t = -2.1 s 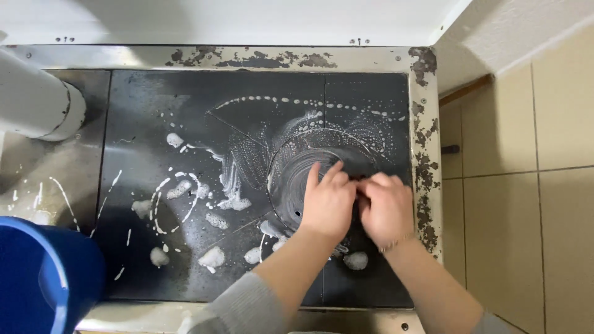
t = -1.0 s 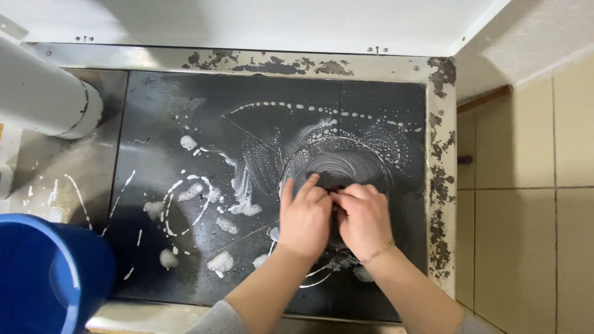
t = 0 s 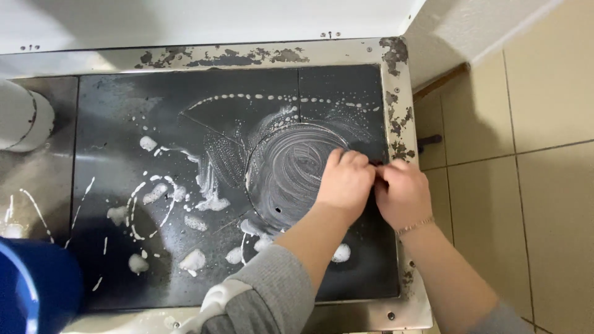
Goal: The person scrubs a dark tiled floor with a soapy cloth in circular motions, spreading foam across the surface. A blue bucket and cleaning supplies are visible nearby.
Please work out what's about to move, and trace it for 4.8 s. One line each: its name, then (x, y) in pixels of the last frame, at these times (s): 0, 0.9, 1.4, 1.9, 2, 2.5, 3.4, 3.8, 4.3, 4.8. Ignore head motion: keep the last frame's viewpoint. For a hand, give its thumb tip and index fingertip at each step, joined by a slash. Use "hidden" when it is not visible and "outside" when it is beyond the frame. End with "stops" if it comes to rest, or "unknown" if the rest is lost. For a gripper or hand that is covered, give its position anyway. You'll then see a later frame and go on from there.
dark scouring pad: (376, 176) (270, 239) (200, 244) (264, 244) (283, 239) (270, 241) (261, 255) (253, 251) (252, 242) (224, 262)
left hand: (368, 174)/(367, 176) (262, 236)/(264, 235) (188, 246)/(191, 241) (255, 243)/(257, 242) (273, 235)/(275, 235) (263, 242)/(265, 239) (253, 251)/(254, 249) (244, 250)/(244, 251) (244, 242)/(243, 247) (215, 269)/(218, 265)
right hand: (380, 179)/(376, 179) (267, 244)/(274, 241) (205, 244)/(202, 232) (271, 248)/(266, 240) (288, 242)/(286, 234) (277, 243)/(275, 243) (265, 254)/(263, 249) (260, 256)/(257, 250) (257, 245)/(255, 243) (233, 264)/(231, 263)

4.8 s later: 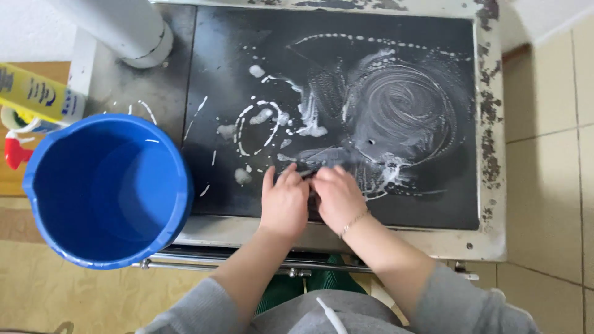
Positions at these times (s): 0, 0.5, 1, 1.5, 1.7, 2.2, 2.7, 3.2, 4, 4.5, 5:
dark scouring pad: (311, 188) (304, 207) (304, 169) (298, 173) (280, 186) (392, 200) (291, 201) (340, 219) (359, 214) (444, 182) (427, 203)
left hand: (304, 192)/(305, 190) (298, 206)/(299, 202) (300, 170)/(301, 167) (292, 176)/(296, 173) (277, 189)/(278, 187) (382, 196)/(384, 195) (290, 200)/(290, 197) (336, 216)/(340, 215) (356, 212)/(356, 212) (433, 178)/(439, 178) (421, 203)/(423, 201)
right hand: (318, 192)/(315, 191) (310, 205)/(304, 205) (310, 169)/(306, 167) (301, 174)/(297, 175) (288, 187)/(283, 186) (388, 201)/(386, 195) (294, 200)/(293, 197) (345, 222)/(342, 214) (362, 220)/(359, 210) (440, 187)/(438, 178) (429, 210)/(427, 200)

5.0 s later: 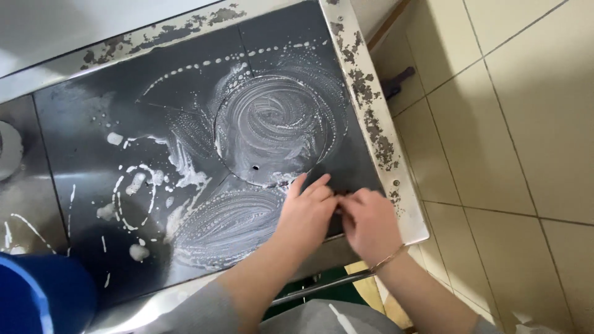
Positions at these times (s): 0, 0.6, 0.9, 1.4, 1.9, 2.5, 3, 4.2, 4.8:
dark scouring pad: (338, 205) (303, 210) (295, 181) (211, 148) (193, 180) (322, 214) (322, 210) (349, 177) (365, 185)
left hand: (331, 207)/(333, 204) (300, 209)/(300, 209) (288, 181)/(289, 182) (207, 152)/(206, 151) (195, 190)/(191, 189) (310, 215)/(317, 213) (316, 211)/(317, 208) (335, 187)/(342, 179) (350, 189)/(356, 184)
right hand: (342, 211)/(337, 201) (309, 213)/(304, 208) (299, 185)/(296, 180) (215, 147)/(212, 146) (198, 178)/(196, 183) (325, 215)/(318, 205) (328, 214)/(321, 210) (353, 178)/(348, 180) (365, 190)/(363, 183)

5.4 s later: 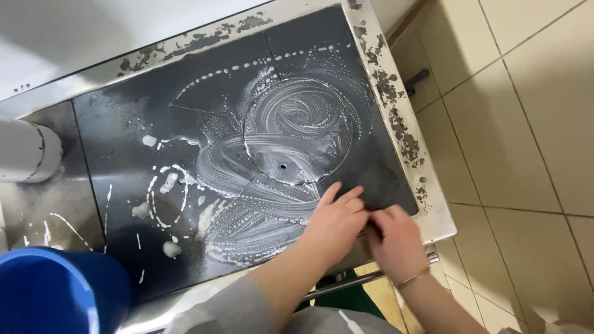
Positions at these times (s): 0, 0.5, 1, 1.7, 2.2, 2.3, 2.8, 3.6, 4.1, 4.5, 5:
dark scouring pad: (368, 223) (340, 199) (254, 178) (268, 169) (260, 127) (269, 142) (239, 90) (224, 64) (263, 53) (309, 67) (270, 175)
left hand: (359, 222)/(363, 217) (336, 200)/(336, 196) (248, 184)/(251, 183) (258, 174)/(261, 172) (247, 129)/(252, 131) (258, 142)/(261, 144) (230, 93)/(235, 93) (215, 59)/(219, 61) (254, 52)/(258, 51) (299, 71)/(301, 67) (263, 180)/(266, 174)
right hand: (368, 229)/(368, 219) (344, 205)/(341, 200) (264, 176)/(260, 181) (281, 168)/(269, 171) (275, 130)/(263, 127) (280, 144)/(270, 139) (248, 92)/(240, 89) (228, 64)/(224, 63) (266, 51)/(259, 49) (313, 71)/(310, 68) (276, 176)/(264, 168)

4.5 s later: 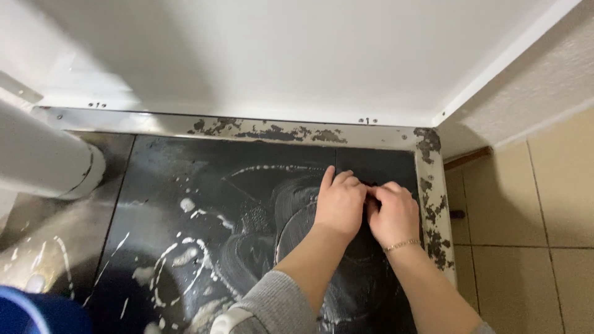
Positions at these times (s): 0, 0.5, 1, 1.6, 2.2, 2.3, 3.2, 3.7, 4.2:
dark scouring pad: (368, 197) (293, 296) (220, 265) (227, 240) (218, 244) (218, 228) (236, 182) (193, 184) (201, 190)
left hand: (357, 198)/(361, 194) (284, 301)/(289, 293) (206, 282)/(214, 274) (209, 249)/(217, 242) (192, 245)/(199, 242) (198, 227)/(204, 224) (223, 179)/(228, 182) (181, 183)/(181, 190) (181, 189)/(184, 191)
right hand: (370, 200)/(367, 195) (299, 299)/(289, 285) (230, 268)/(221, 266) (232, 246)/(227, 240) (221, 250)/(220, 250) (220, 229)/(219, 231) (233, 187)/(235, 174) (188, 192)/(194, 189) (202, 196)/(204, 200)

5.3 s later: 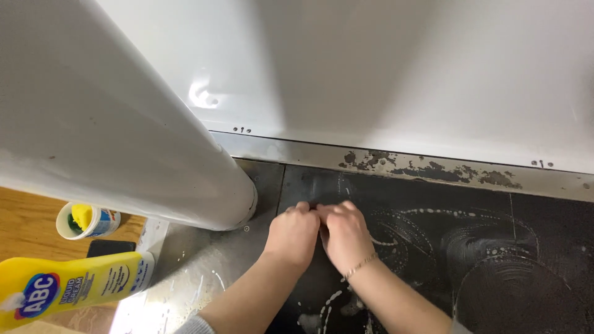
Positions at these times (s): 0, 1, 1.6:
dark scouring pad: (320, 219) (370, 192) (322, 213)
left hand: (304, 224)/(307, 228) (355, 192)/(355, 196) (305, 223)/(313, 225)
right hand: (324, 224)/(316, 217) (366, 191)/(362, 194) (328, 213)/(320, 222)

